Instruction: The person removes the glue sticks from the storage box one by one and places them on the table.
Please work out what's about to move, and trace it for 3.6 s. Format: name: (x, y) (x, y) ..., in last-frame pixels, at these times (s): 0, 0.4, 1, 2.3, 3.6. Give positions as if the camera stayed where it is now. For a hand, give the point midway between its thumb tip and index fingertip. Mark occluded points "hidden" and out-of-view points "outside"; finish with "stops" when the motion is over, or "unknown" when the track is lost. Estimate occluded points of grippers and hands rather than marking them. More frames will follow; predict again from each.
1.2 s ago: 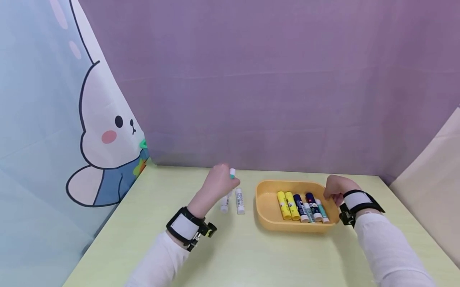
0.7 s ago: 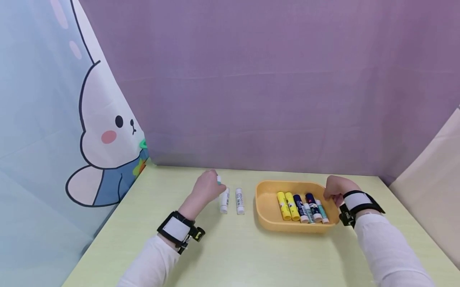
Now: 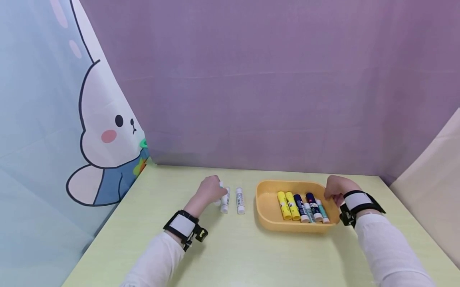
teal and white glue stick: (219, 194) (217, 203) (218, 205) (217, 206) hidden
left hand: (221, 190) (221, 196) (220, 198) (218, 199) unknown

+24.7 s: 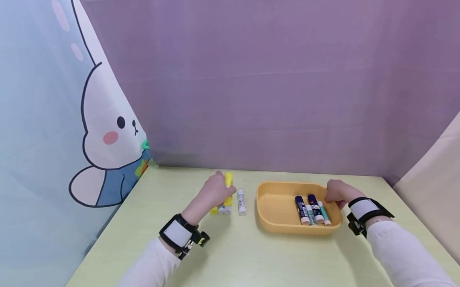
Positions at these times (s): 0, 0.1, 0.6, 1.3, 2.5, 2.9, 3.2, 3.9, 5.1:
yellow glue stick: (229, 189) (224, 191) (213, 196) (210, 202) stops
left hand: (226, 184) (222, 186) (212, 191) (209, 198) (209, 199) (209, 199) (210, 199) (208, 199) (218, 176)

